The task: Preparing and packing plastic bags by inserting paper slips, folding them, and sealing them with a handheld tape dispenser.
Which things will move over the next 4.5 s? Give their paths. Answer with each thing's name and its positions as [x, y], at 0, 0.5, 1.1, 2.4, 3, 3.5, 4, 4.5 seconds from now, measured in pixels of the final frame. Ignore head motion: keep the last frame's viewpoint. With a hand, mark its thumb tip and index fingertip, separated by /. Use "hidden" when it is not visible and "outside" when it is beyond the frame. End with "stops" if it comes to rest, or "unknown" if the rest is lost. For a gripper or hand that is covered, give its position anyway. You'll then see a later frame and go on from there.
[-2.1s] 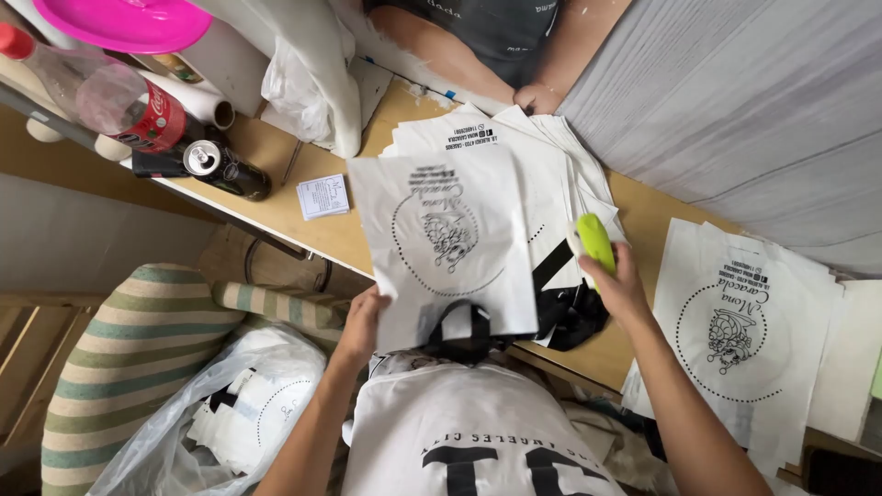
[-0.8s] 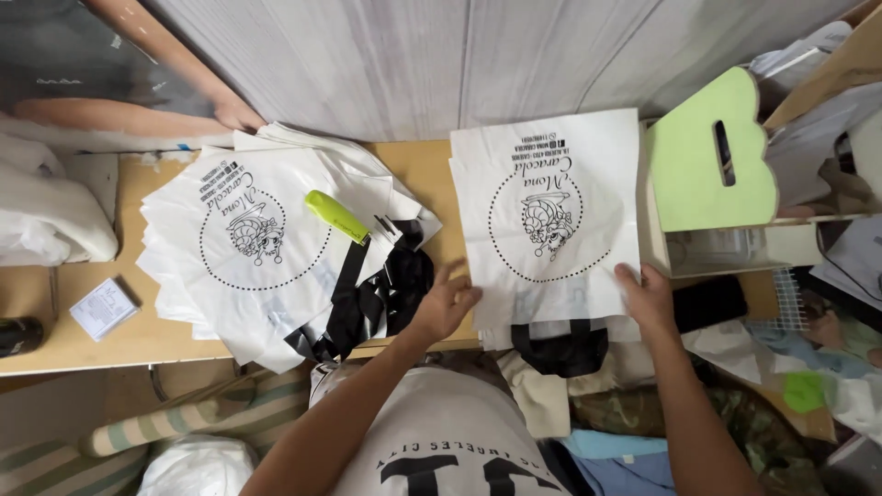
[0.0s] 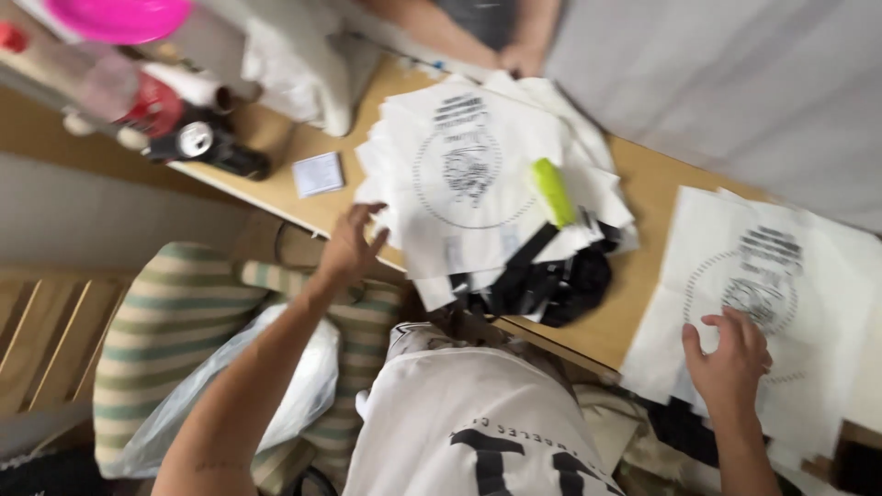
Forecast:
small printed paper slip: [317, 174] [317, 174] [326, 175] [311, 171] hidden hidden [371, 114] [372, 79]
left hand: [387, 231]/[383, 206] [328, 203]/[331, 182] [332, 198]/[331, 194] [325, 177]/[317, 184] [296, 137]/[290, 141] [389, 152]/[370, 159] [433, 134]/[422, 137] [435, 103]/[436, 116]
right hand: [690, 333]/[703, 326] [480, 310]/[483, 305] [467, 306]/[471, 291] [606, 363]/[606, 354] [706, 268]/[710, 272] [561, 171]/[589, 166] [500, 150]/[523, 147] [529, 117]/[544, 120]

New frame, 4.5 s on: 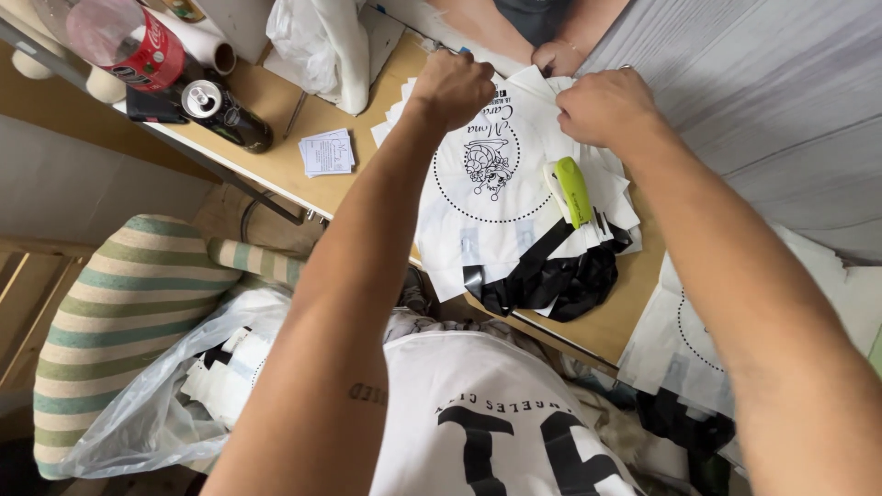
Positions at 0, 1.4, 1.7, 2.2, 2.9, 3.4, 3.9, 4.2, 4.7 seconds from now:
lime green stapler: [572, 192] [588, 325] [596, 330] [612, 318] [601, 253] [639, 258] [572, 279] stops
white printed plastic bag with black handles: [488, 172] [488, 172] [488, 172] [497, 179] [507, 182] [514, 194] [522, 192] [523, 181] [523, 181]
small printed paper slip: [466, 54] [518, 197] [518, 197] [518, 197] [518, 197] [518, 197] [518, 197] [516, 172] [537, 227]
left hand: [469, 88]/[469, 102] [568, 283]/[570, 258] [534, 263]/[524, 231] [545, 246]/[555, 231] [553, 262]/[562, 247] [514, 270]/[519, 265] [534, 260]/[537, 256] [501, 229]/[504, 205] [509, 237]/[513, 232]
right hand: [569, 113]/[579, 117] [578, 329]/[588, 323] [589, 331]/[596, 325] [610, 324]/[601, 299] [605, 268]/[581, 226] [647, 262]/[624, 233] [565, 289]/[580, 277] stops

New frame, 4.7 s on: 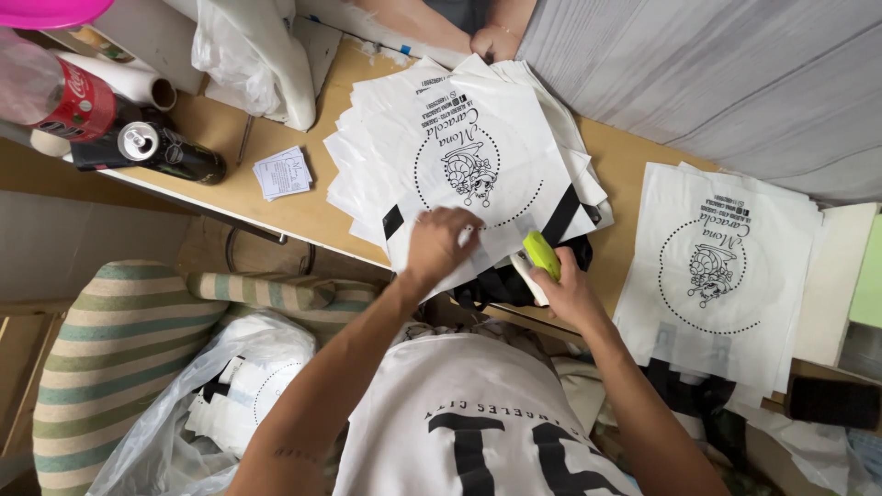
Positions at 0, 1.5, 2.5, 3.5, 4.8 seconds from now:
lime green stapler: [539, 262] [559, 246] [614, 246] [627, 268] [627, 268]
small printed paper slip: [467, 234] [543, 278] [546, 284] [558, 280] [523, 262]
left hand: [475, 233]/[478, 228] [542, 298]/[538, 298] [546, 299]/[542, 298] [513, 253]/[504, 245] [504, 258]/[503, 252]
right hand: [536, 272]/[550, 262] [554, 262]/[568, 239] [606, 257]/[627, 247] [565, 287]/[562, 302] [519, 257]/[514, 269]

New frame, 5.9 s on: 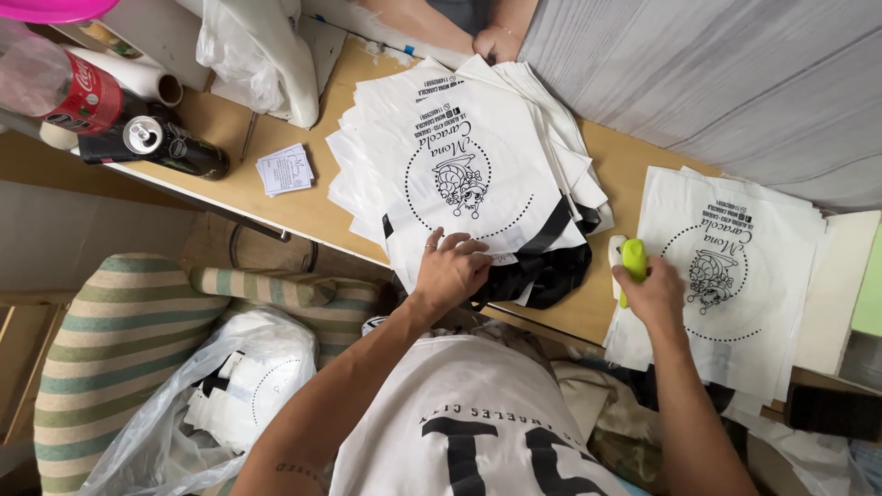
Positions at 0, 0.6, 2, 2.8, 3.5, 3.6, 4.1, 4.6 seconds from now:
lime green stapler: [630, 267] [531, 297] [515, 272] [511, 280] [554, 266] [567, 245] [577, 212] [516, 181]
white printed plastic bag with black handles: [462, 189] [465, 190] [466, 181] [452, 182] [465, 177] [461, 177] [460, 177] [360, 155]
left hand: [485, 269]/[488, 263] [493, 272]/[495, 265] [499, 264]/[509, 236] [479, 283]/[496, 262] [428, 235]/[399, 228] [437, 234]/[400, 224] [429, 235]/[419, 241] [325, 244]/[355, 215]
right hand: [615, 267]/[643, 266] [531, 278]/[531, 283] [504, 254]/[522, 265] [502, 267]/[524, 273] [566, 265]/[572, 242] [574, 246]/[588, 227] [581, 209]/[601, 199] [536, 182]/[556, 155]

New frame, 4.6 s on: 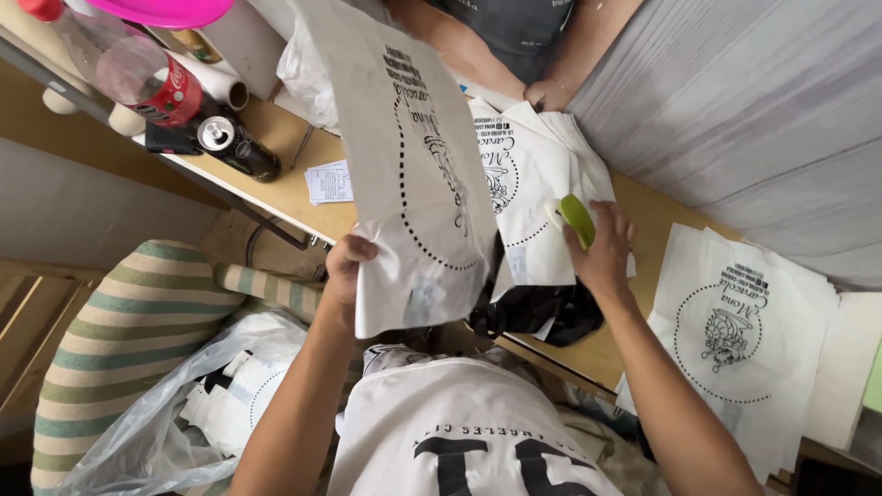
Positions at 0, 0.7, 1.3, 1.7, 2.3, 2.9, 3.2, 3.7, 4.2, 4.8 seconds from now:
white printed plastic bag with black handles: [420, 179] [426, 177] [431, 184] [429, 178] [515, 230] [541, 266] [533, 273] [555, 259] [540, 255] [500, 245]
left hand: [370, 256]/[402, 233] [335, 223]/[326, 237] [312, 209]/[327, 175] [308, 203]/[332, 154] [462, 253]/[439, 219] [482, 268]/[490, 265] [498, 253]/[497, 243] [529, 326]/[496, 285] [528, 275]/[500, 238] [484, 200]/[488, 193]
right hand: [568, 225]/[590, 203] [549, 252]/[525, 228] [518, 240]/[517, 227] [551, 248]/[558, 259] [570, 241]/[564, 236] [497, 289]/[510, 250] [515, 280]/[521, 268] [578, 247]/[582, 251] [583, 243]/[578, 241] [562, 291]/[565, 283]

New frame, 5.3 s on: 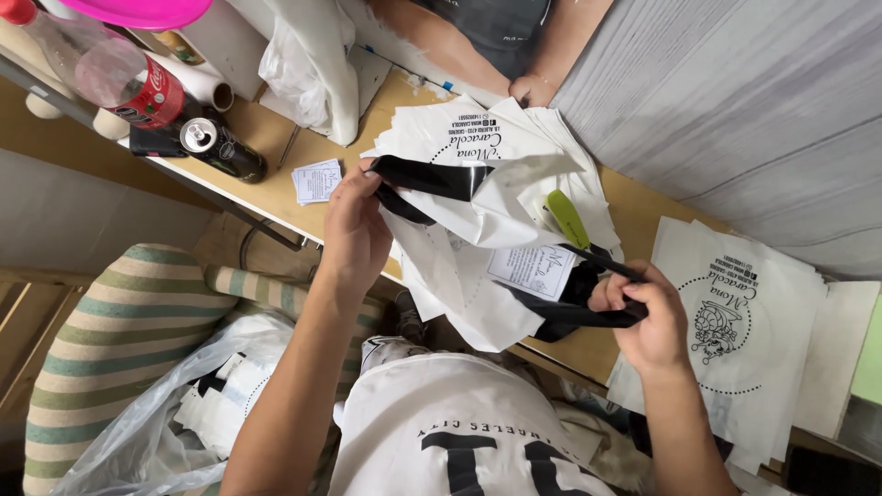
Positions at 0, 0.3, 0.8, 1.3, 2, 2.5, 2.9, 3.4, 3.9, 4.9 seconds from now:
white printed plastic bag with black handles: [482, 251] [484, 276] [488, 273] [501, 291] [522, 305] [521, 277] [525, 277] [527, 290] [525, 276] [123, 359]
small printed paper slip: [532, 267] [531, 288] [557, 287] [527, 309] [553, 315] [593, 287] [599, 290] [602, 300] [580, 288] [193, 335]
left hand: [380, 175]/[395, 177] [429, 223]/[427, 214] [380, 175]/[382, 200] [468, 237]/[474, 223] [463, 217]/[466, 208] [445, 224]/[430, 203] [455, 238]/[449, 238] [400, 181]/[404, 202] [416, 176]/[400, 192] [22, 387]/[25, 343]
right hand: [626, 290]/[618, 283] [632, 289]/[625, 282] [648, 299]/[640, 290] [608, 295]/[591, 289] [642, 288]/[642, 262] [691, 293]/[691, 281] [693, 301]/[695, 296] [706, 305]/[713, 296] [700, 308]/[699, 292] [594, 284]/[577, 268]

